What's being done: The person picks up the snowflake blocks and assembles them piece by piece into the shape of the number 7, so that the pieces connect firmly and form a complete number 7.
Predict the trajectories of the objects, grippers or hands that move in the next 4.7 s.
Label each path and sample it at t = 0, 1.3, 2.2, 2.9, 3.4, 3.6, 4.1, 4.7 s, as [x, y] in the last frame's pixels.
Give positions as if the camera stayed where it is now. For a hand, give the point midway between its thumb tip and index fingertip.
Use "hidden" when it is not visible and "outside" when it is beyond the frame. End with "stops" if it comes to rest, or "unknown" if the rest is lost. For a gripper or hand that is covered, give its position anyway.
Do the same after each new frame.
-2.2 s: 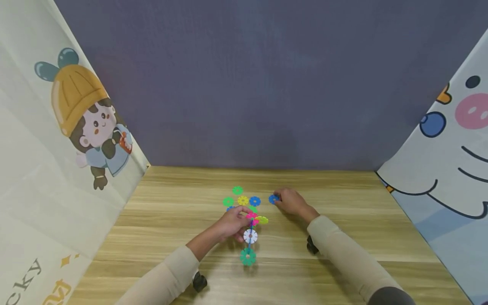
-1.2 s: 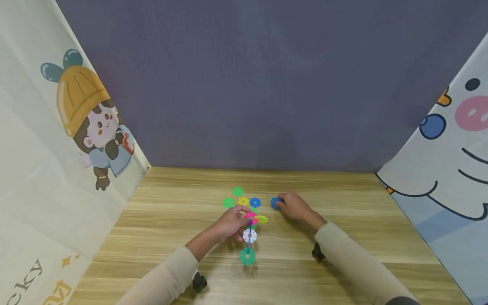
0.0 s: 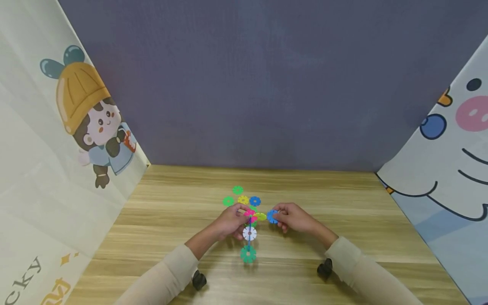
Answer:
multicolored snowflake block assembly: [249, 233] [252, 234] [250, 234] [250, 235] [246, 234] [244, 237] [243, 240] [236, 243]
blue snowflake block: [273, 217] [271, 219] [268, 219] [267, 220] [265, 220] [264, 221] [261, 223] [257, 225]
left hand: [253, 217] [254, 217] [253, 217] [252, 216] [259, 215] [263, 220] [266, 226] [261, 228]
right hand: [274, 217] [272, 219] [268, 219] [268, 221] [266, 222] [265, 223] [263, 224] [261, 223]

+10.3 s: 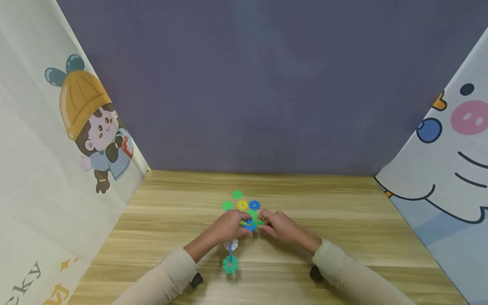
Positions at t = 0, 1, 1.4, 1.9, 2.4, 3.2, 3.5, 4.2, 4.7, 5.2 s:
blue snowflake block: [254, 205] [254, 205] [253, 205] [253, 205] [254, 205] [261, 207] [261, 210] [267, 221] [267, 217] [267, 217]
right hand: [261, 228] [261, 208] [257, 202] [255, 204] [256, 205] [263, 207] [263, 211] [269, 222] [268, 218] [267, 218]

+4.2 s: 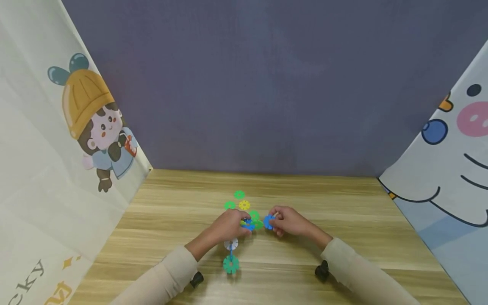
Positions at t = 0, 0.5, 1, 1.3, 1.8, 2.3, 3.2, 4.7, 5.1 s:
right hand: [271, 223] [270, 219] [269, 219] [268, 219] [265, 217] [263, 217] [259, 209] stops

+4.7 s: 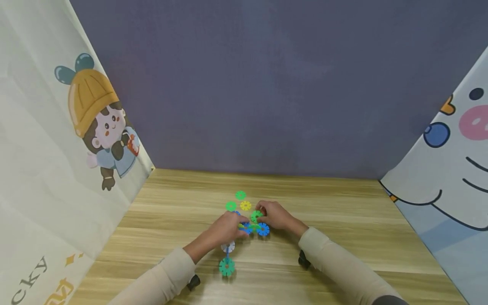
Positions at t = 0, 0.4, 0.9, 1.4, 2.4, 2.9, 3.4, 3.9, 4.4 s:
green snowflake block: [256, 216] [257, 215] [265, 215] [277, 218] [283, 224] [278, 233] [275, 232] [272, 232] [270, 234]
right hand: [258, 218] [259, 217] [267, 217] [278, 222] [284, 229] [279, 237] [276, 236] [273, 238] [271, 240]

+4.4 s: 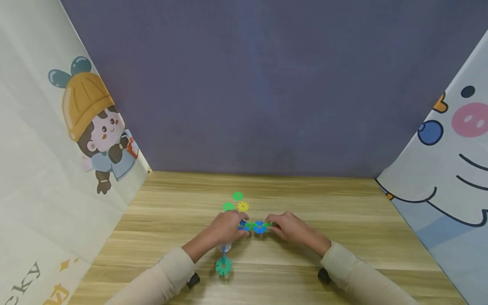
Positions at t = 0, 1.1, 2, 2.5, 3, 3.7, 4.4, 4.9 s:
multicolored snowflake block assembly: [225, 247] [217, 255] [209, 267] [210, 270] [210, 268] [210, 268] [213, 262] [216, 256]
blue snowflake block: [259, 227] [253, 234] [247, 243] [248, 248] [248, 245] [247, 244] [248, 239] [250, 231]
green snowflake block: [268, 225] [260, 230] [255, 243] [258, 248] [258, 247] [256, 245] [256, 237] [259, 229]
blue snowflake block: [234, 212] [234, 212] [234, 212] [234, 212] [232, 217] [235, 218] [251, 217] [264, 217]
left hand: [251, 229] [255, 238] [250, 248] [253, 253] [253, 251] [252, 250] [251, 243] [254, 235]
right hand: [268, 231] [260, 236] [257, 223] [243, 218] [235, 218] [235, 220] [250, 216] [264, 216]

